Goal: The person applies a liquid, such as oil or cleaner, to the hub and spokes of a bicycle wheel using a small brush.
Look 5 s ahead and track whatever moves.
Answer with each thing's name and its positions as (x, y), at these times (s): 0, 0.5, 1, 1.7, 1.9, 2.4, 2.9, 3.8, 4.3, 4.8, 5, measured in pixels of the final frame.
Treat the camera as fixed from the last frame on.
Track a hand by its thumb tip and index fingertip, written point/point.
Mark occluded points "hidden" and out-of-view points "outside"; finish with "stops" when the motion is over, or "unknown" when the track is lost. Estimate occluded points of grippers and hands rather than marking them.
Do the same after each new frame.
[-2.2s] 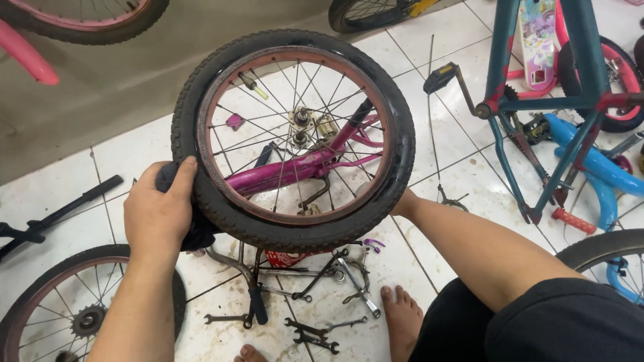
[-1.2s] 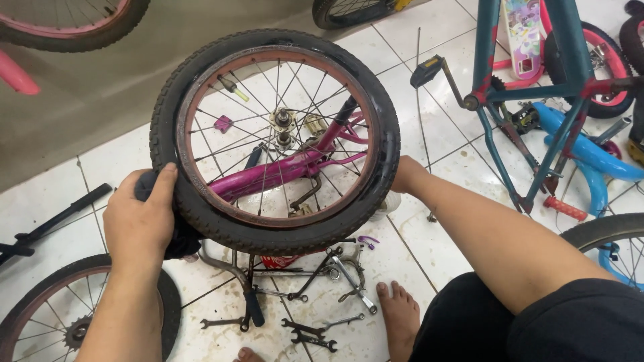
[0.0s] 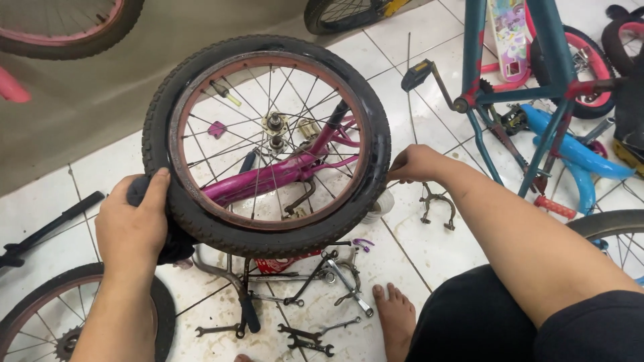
small bicycle wheel with black tire and reddish rim: (267, 145) (262, 145) (264, 145) (267, 145) (272, 145) stops
dark cloth rag: (169, 231) (166, 232) (168, 233) (171, 230) (178, 228) (186, 227) (191, 228) (192, 225) stops
small wooden-handled paintbrush: (392, 171) (382, 176) (386, 179) (400, 148) (431, 112) (330, 118) (323, 93) (339, 90) (349, 86) (302, 97) (287, 122)
left hand: (160, 175)/(154, 188) (155, 175)/(150, 187) (156, 175)/(149, 187) (160, 174)/(155, 185) (170, 170)/(161, 179) (174, 172)/(170, 183) (174, 171)/(173, 185) (170, 168)/(164, 181) (171, 168)/(164, 180) (173, 165)/(167, 178) (175, 165)/(168, 177)
right hand: (386, 181)/(395, 180) (387, 173)/(379, 170) (388, 167)/(384, 169) (405, 134)/(411, 137) (440, 94)/(448, 92) (362, 84)/(360, 84) (351, 66)/(350, 62) (369, 60)/(370, 59) (381, 56)/(383, 57) (321, 77)/(324, 73) (289, 116)/(294, 107)

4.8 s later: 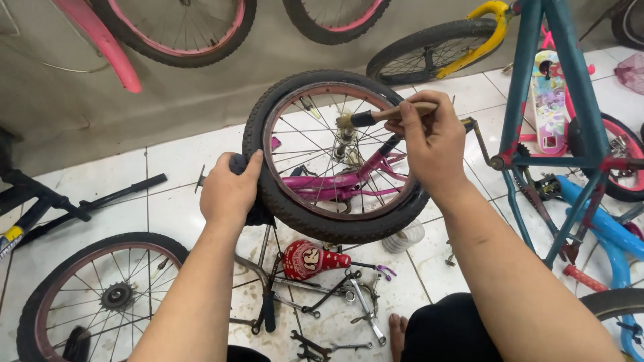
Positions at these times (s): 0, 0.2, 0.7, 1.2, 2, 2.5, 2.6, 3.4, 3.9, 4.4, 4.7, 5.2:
small wooden-handled paintbrush: (384, 115) (369, 131) (380, 132) (369, 140) (381, 123) (392, 123) (397, 123) (411, 125) (383, 137) (385, 136) (395, 129) (408, 123)
right hand: (404, 102)/(405, 101) (372, 126)/(378, 121) (395, 128)/(393, 127) (383, 140)/(379, 138) (402, 109)/(397, 108) (416, 106)/(413, 106) (419, 105)/(417, 106) (434, 109)/(431, 110) (391, 129)/(393, 126) (395, 126)/(395, 124) (420, 115)/(415, 114) (440, 109)/(435, 108)

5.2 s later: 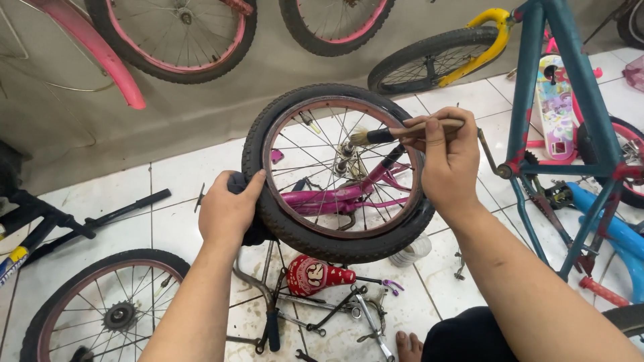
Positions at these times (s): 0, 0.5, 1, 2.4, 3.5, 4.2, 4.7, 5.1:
small wooden-handled paintbrush: (404, 132) (400, 141) (355, 168) (332, 202) (364, 162) (319, 179) (338, 170) (356, 179)
right hand: (436, 117)/(432, 116) (405, 129)/(407, 129) (356, 169)/(352, 167) (332, 195)/(330, 197) (368, 158)/(362, 157) (325, 173)/(320, 171) (344, 164)/(339, 163) (366, 154)/(359, 163)

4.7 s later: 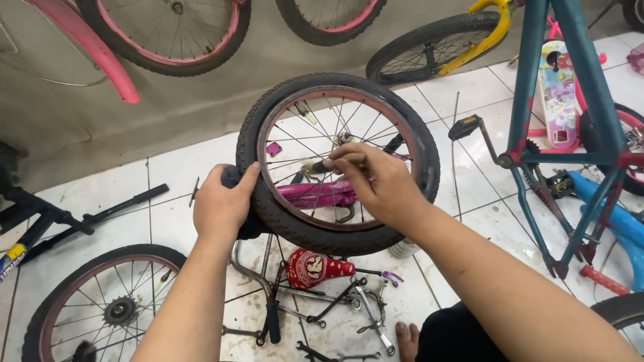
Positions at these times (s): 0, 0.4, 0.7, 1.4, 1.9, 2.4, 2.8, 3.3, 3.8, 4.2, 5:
small wooden-handled paintbrush: (333, 163) (351, 173) (368, 148) (381, 173) (385, 173) (387, 135) (395, 148) (394, 152) (382, 175) (370, 173) (343, 183)
right hand: (339, 157)/(334, 156) (361, 146)/(354, 156) (378, 138)/(369, 139) (390, 140)/(382, 156) (391, 133)/(379, 148) (413, 117)/(397, 123) (402, 118)/(395, 130) (402, 123)/(395, 134) (376, 147)/(380, 165) (375, 177)/(365, 163) (347, 175)/(341, 173)

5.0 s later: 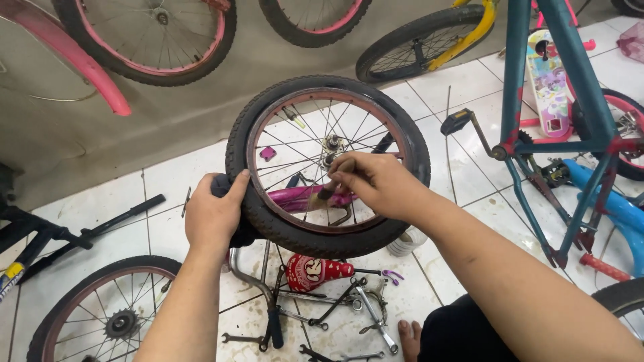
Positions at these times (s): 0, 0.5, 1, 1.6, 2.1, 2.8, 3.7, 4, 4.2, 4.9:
small wooden-handled paintbrush: (333, 185) (335, 181) (330, 189) (305, 199) (346, 169) (338, 163) (337, 182) (340, 193) (361, 157) (379, 157)
right hand: (336, 176)/(330, 175) (332, 184)/(321, 176) (328, 192)/(319, 185) (312, 201)/(302, 198) (346, 162)/(340, 158) (343, 164)/(336, 163) (344, 169)/(333, 169) (341, 182)/(334, 184) (368, 147)/(359, 148) (383, 129)/(378, 136)

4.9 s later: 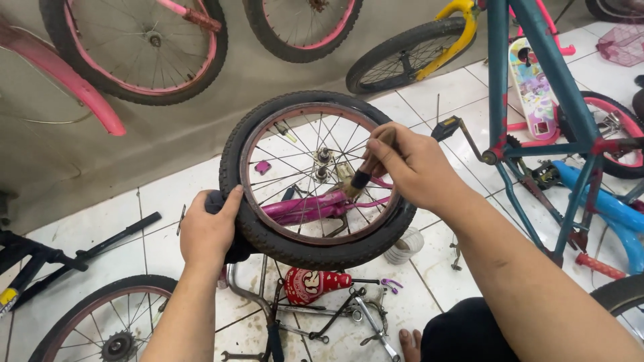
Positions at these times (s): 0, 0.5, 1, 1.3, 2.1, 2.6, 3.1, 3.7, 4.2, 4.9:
small wooden-handled paintbrush: (368, 166) (373, 161) (376, 166) (389, 153) (354, 165) (365, 163) (371, 165) (371, 142) (389, 148) (394, 139)
right hand: (371, 139)/(366, 145) (374, 138)/(370, 147) (376, 145)/(372, 150) (389, 132)/(389, 135) (360, 157)/(351, 156) (369, 156)/(362, 153) (375, 153)/(368, 153) (383, 125)/(376, 129) (399, 125)/(396, 129) (403, 118)/(398, 123)

